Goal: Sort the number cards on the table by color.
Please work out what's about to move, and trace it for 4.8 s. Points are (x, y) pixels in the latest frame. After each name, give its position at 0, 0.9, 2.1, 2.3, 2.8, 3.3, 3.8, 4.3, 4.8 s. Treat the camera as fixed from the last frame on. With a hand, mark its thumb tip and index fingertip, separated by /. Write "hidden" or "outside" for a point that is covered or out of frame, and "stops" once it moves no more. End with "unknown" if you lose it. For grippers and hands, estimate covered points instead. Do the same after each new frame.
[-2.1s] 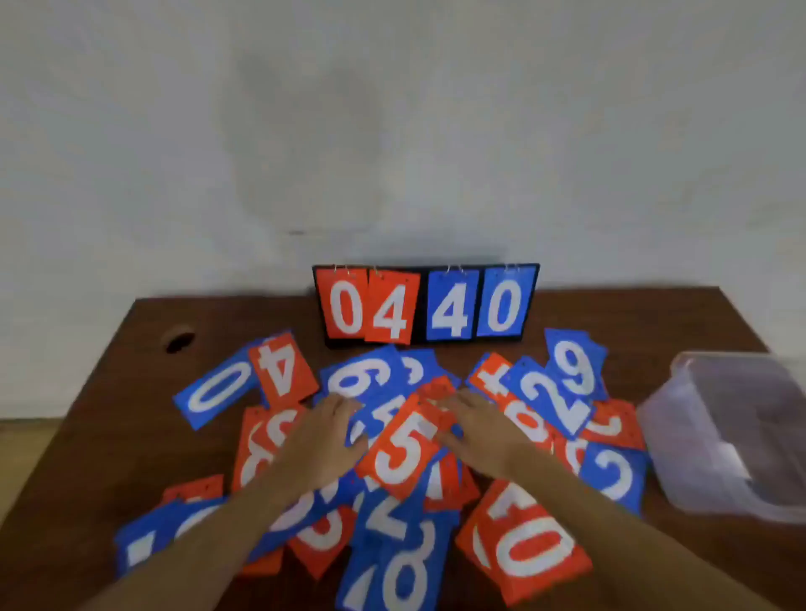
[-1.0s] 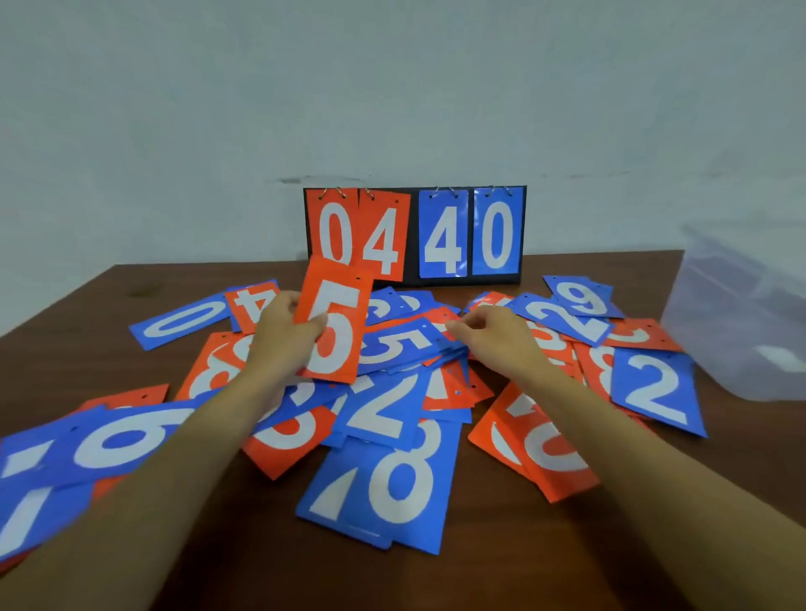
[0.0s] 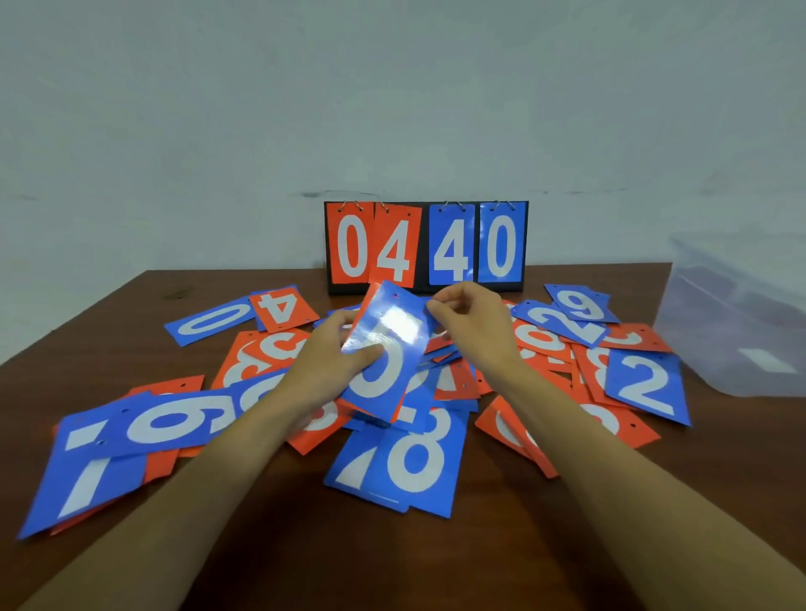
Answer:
stack of number cards: (383, 353) (345, 349) (331, 337) (363, 361) (319, 341) (310, 338) (369, 369) (351, 354) (319, 333)
blue 5 card: (385, 350) (344, 344) hidden hidden hidden hidden hidden hidden hidden
red 1 card: (416, 331) (438, 319) (331, 331) hidden hidden hidden hidden hidden hidden
red 2 card: hidden (412, 354) (448, 353) (373, 365) (321, 333) (310, 330) hidden hidden hidden
blue 6 card: (383, 310) (383, 310) (383, 310) (383, 311) (384, 313) (383, 269) (378, 364) (353, 346) (319, 325)
blue 6 card: hidden hidden hidden hidden hidden (427, 344) (428, 345) (429, 346) (422, 311)
left hand: (384, 339)/(371, 320) (334, 336)/(318, 321) (329, 335)/(324, 317) (355, 334)/(355, 337) (308, 323)/(305, 318) (296, 322)/(289, 318) (373, 358)/(368, 349) (344, 337)/(340, 331) (307, 321)/(297, 309)
right hand: (432, 300)/(435, 300) (466, 320)/(455, 320) (463, 299)/(458, 296) (406, 316)/(413, 308) (389, 314)/(419, 323) (431, 284)/(433, 277) (421, 313)/(423, 321) (437, 345)/(464, 328) (465, 293)/(474, 294)

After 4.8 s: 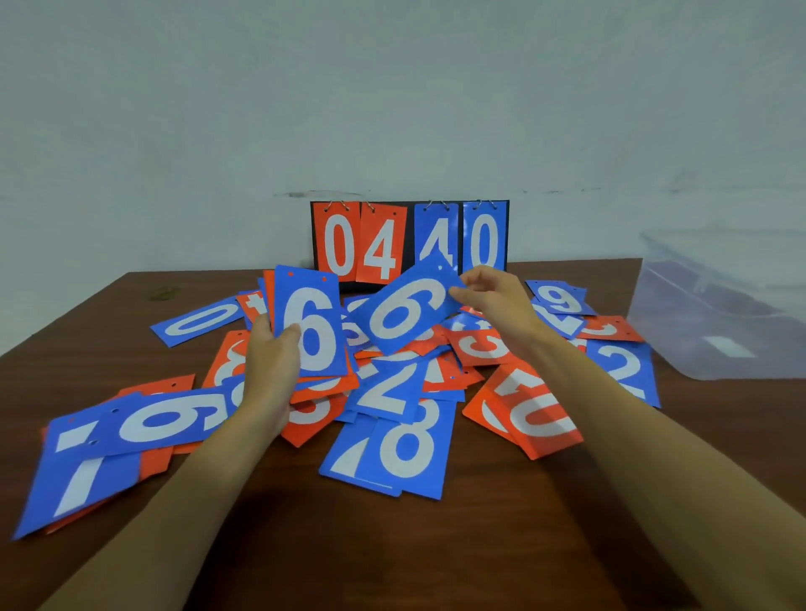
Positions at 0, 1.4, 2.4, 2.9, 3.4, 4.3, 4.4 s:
stack of number cards: (310, 330) (397, 347) (442, 358) (463, 355) (474, 375) (459, 373) (457, 374)
blue 6 card: (409, 306) (394, 344) hidden hidden hidden hidden hidden
red 5 card: hidden (454, 310) (443, 354) (466, 352) hidden hidden hidden
red 0 card: (539, 415) (539, 415) (554, 428) (560, 434) (480, 376) hidden hidden
red 5 card: (492, 403) (492, 403) (492, 403) (492, 403) (492, 403) (460, 380) (457, 376)
left hand: (298, 318)/(287, 307) (389, 340)/(385, 336) (449, 354)/(427, 335) (471, 349)/(448, 326) (482, 356)/(456, 332) (455, 340)/(438, 332) (470, 359)/(435, 336)
right hand: (451, 288)/(459, 289) (491, 306)/(486, 301) (564, 441)/(585, 384) (578, 428)/(569, 375) (506, 327)/(515, 322) (491, 336)/(499, 326) (482, 330)/(494, 321)

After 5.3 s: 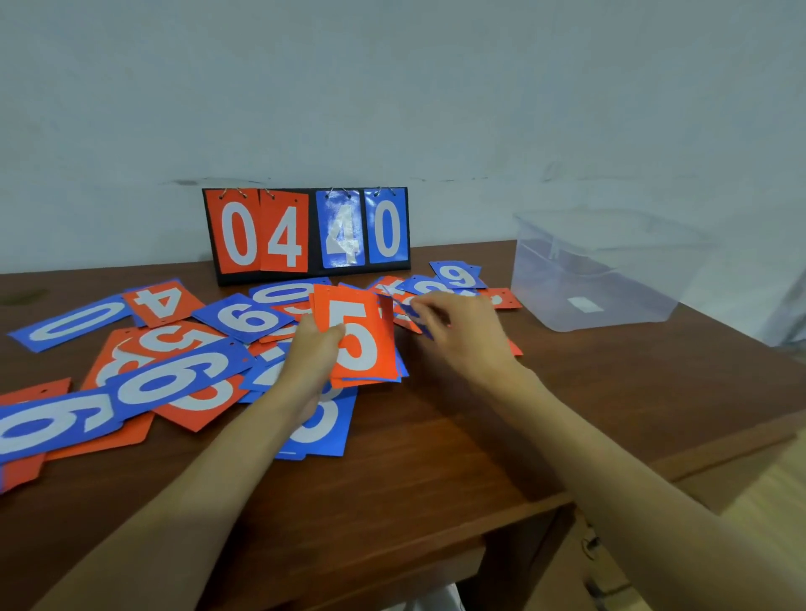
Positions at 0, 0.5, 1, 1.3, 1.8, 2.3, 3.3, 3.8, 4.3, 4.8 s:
stack of number cards: (355, 335) (350, 328) (358, 335) (345, 334) (353, 339) (337, 333) (378, 328) (364, 331) (335, 339) (340, 333)
blue 2 card: (416, 315) (350, 322) (357, 333) (341, 336) hidden hidden hidden hidden hidden hidden
red 8 card: (510, 345) (510, 345) (462, 349) (418, 309) (355, 335) (338, 326) hidden hidden hidden hidden
blue 2 card: (428, 287) (428, 287) (428, 287) (428, 287) (427, 287) (414, 307) (386, 328) (367, 331) (340, 340) hidden
red 4 card: hidden hidden hidden hidden (463, 346) (463, 346) (463, 346) (452, 340) (364, 346) (338, 333)
left hand: (343, 318)/(331, 311) (334, 316)/(327, 316) (358, 329)/(337, 316) (344, 329)/(329, 317) (353, 328)/(322, 311) (335, 321)/(303, 310) (377, 314)/(349, 308) (359, 317)/(342, 315) (323, 315)/(317, 324) (338, 331)/(328, 324)
right hand: (418, 304)/(412, 300) (424, 307)/(435, 301) (469, 348)/(487, 326) (434, 314)/(436, 315) (431, 306)/(438, 289) (420, 306)/(428, 295) (424, 303)/(433, 309) (459, 347)/(447, 338) (380, 347)/(361, 340) (380, 352)/(365, 341)

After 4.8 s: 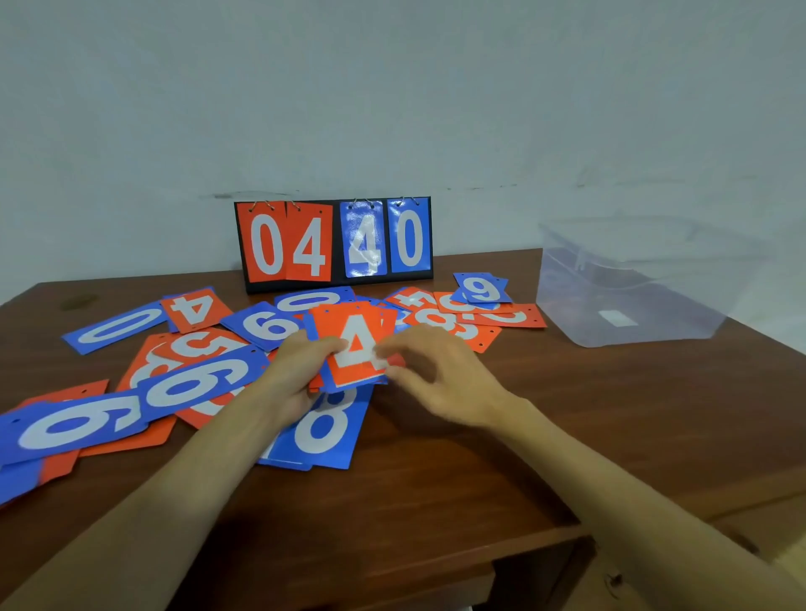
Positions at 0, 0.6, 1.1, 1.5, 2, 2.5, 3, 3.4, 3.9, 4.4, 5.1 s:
stack of number cards: (353, 344) (357, 342) (353, 342) (346, 341) (338, 339) (348, 340) (338, 342) (346, 340) (344, 338) (321, 338) (358, 355)
red 4 card: (354, 343) (353, 340) (351, 339) (339, 335) (323, 331) hidden hidden hidden hidden hidden hidden
red 7 card: (451, 328) (434, 327) (433, 338) (445, 360) (359, 318) (348, 339) (337, 339) hidden hidden hidden hidden
red 3 card: (461, 304) (461, 304) hidden hidden hidden (449, 311) (434, 288) (346, 341) (341, 336) (317, 335) (331, 323)
red 4 card: (412, 300) (412, 300) (412, 300) (412, 300) (412, 300) (412, 300) (412, 300) (412, 300) (419, 311) (416, 281) (361, 365)
red 2 card: (510, 315) (510, 315) (510, 315) (510, 315) (510, 315) (510, 315) (510, 315) (510, 315) (510, 315) (510, 315) (466, 326)
right hand: (390, 365)/(376, 353) (436, 344)/(448, 331) (427, 344)/(439, 318) (444, 340)/(435, 334) (390, 322)/(389, 316) (438, 315)/(458, 300) (453, 288)/(448, 284) (383, 351)/(371, 351) (423, 327)/(457, 312) (439, 277)/(450, 281) (366, 314)/(374, 301)

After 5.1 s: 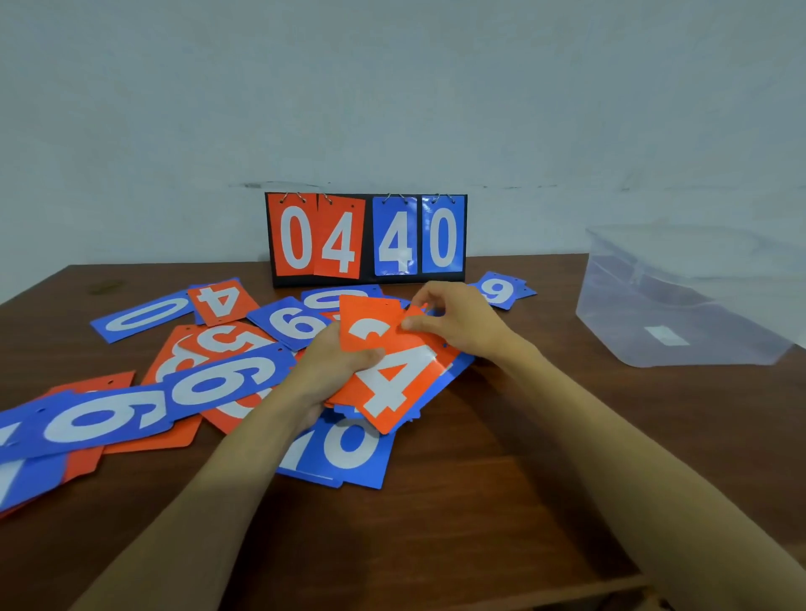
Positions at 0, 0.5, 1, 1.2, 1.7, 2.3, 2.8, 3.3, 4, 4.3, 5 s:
stack of number cards: (390, 362) (385, 351) (353, 332) (330, 329) (364, 334) (352, 329) (353, 328) (356, 330) (376, 322) (382, 308) (442, 337)
red 3 card: (365, 328) (348, 323) (308, 312) hidden hidden hidden hidden hidden hidden hidden hidden
red 4 card: (397, 375) (390, 359) (359, 334) (331, 327) hidden hidden hidden hidden hidden hidden hidden
red 2 card: (515, 342) (487, 344) (474, 343) (473, 314) (373, 332) (366, 323) (370, 335) (380, 335) (378, 299) hidden hidden
blue 3 card: (433, 330) (433, 330) (433, 330) (433, 330) (439, 327) (451, 330) (474, 373) (472, 328) (410, 343) (397, 320) (448, 342)
left hand: (387, 346)/(366, 323) (364, 330)/(347, 323) (353, 320)/(317, 317) (319, 316)/(287, 316) (360, 323)/(329, 315) (345, 317)/(320, 312) (346, 318)/(310, 308) (350, 321)/(315, 306) (384, 314)/(358, 300) (379, 305)/(346, 290) (441, 349)/(426, 313)
right hand: (401, 319)/(410, 305) (473, 312)/(475, 310) (466, 357)/(487, 330) (487, 318)/(484, 316) (436, 304)/(443, 317) (463, 337)/(492, 318) (497, 371)/(496, 347) (487, 328)/(493, 311) (427, 296)/(429, 281) (449, 278)/(451, 288) (457, 327)/(449, 306)

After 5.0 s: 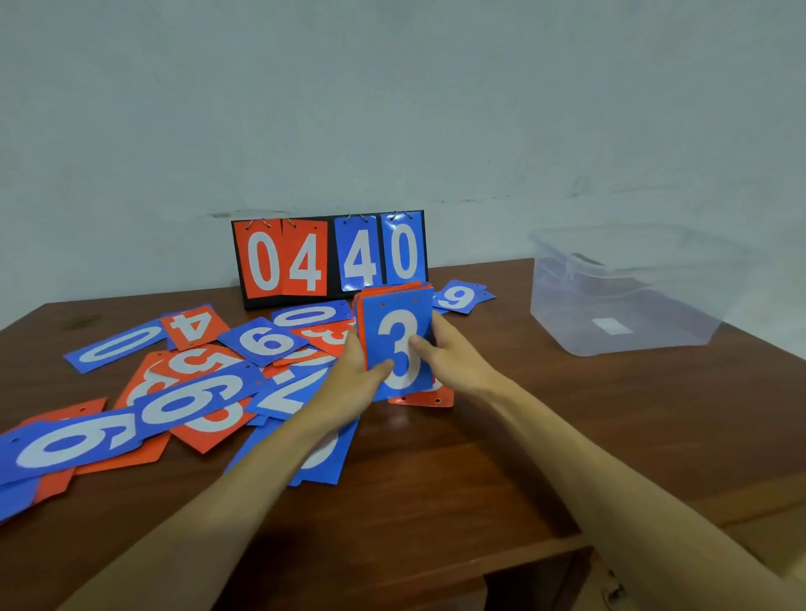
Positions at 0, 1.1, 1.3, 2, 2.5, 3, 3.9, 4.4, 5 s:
stack of number cards: (395, 341) (292, 338) (320, 341) (369, 326) (374, 344) (362, 335) (326, 343) (272, 346) (208, 350)
blue 3 card: (398, 345) (291, 337) (322, 340) hidden hidden hidden hidden hidden hidden
red 9 card: (426, 396) (423, 307) (404, 290) (373, 320) (377, 341) hidden hidden hidden hidden
blue 9 card: (458, 296) (458, 296) (458, 296) (452, 296) (456, 296) (365, 331) (326, 341) (232, 299) hidden
blue 8 card: hidden hidden hidden (440, 299) (440, 299) (440, 299) (392, 316) (255, 350) (183, 353)
left hand: (395, 352)/(380, 321) (286, 330)/(260, 330) (311, 326)/(304, 328) (375, 321)/(368, 320) (379, 339)/(366, 332) (368, 328)/(357, 323) (327, 338)/(318, 333) (273, 328)/(272, 321) (202, 332)/(202, 331)
right hand: (408, 330)/(401, 313) (466, 319)/(466, 312) (422, 334)/(427, 320) (450, 312)/(458, 299) (460, 302)/(456, 293) (428, 312)/(430, 308) (410, 322)/(409, 307) (328, 351)/(325, 342) (311, 387)/(323, 365)

